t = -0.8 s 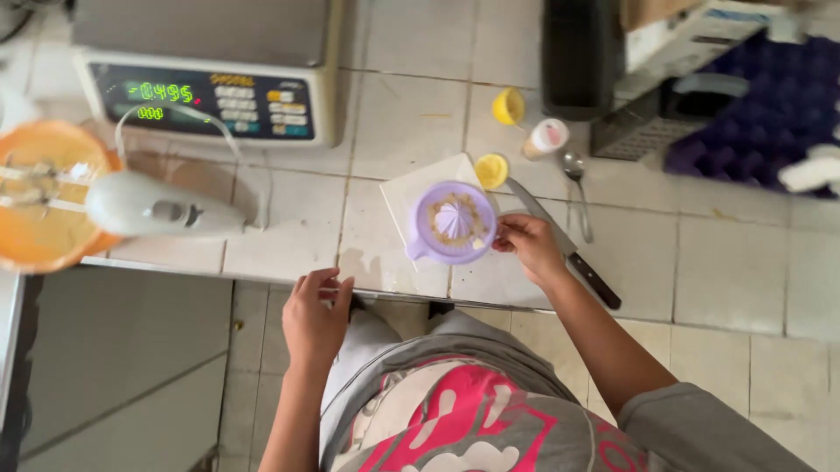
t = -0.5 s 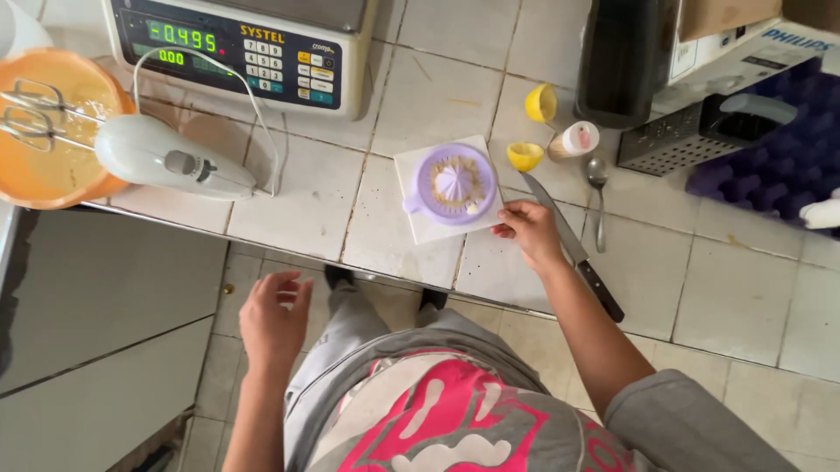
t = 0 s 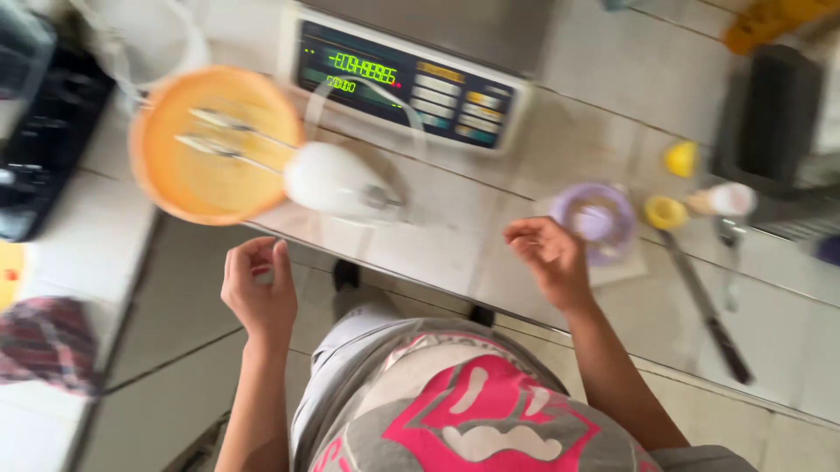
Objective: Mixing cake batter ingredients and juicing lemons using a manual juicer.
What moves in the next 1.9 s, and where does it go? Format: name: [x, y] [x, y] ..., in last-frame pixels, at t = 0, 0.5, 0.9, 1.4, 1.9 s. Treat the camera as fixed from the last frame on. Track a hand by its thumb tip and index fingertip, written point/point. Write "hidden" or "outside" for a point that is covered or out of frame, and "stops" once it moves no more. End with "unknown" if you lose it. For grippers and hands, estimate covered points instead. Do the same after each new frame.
white electric hand mixer: [339, 182] [376, 187] [276, 147] [225, 125] [240, 133]
orange mixing bowl: [217, 144] [234, 139] [199, 123] [167, 105] [167, 105]
left hand: [285, 243]/[273, 242] [144, 164]/[162, 167] [157, 149]/[163, 150] outside outside
right hand: [518, 244]/[517, 227] [388, 222]/[401, 200] [271, 169]/[318, 154] [178, 130]/[256, 126] [183, 134]/[254, 123]

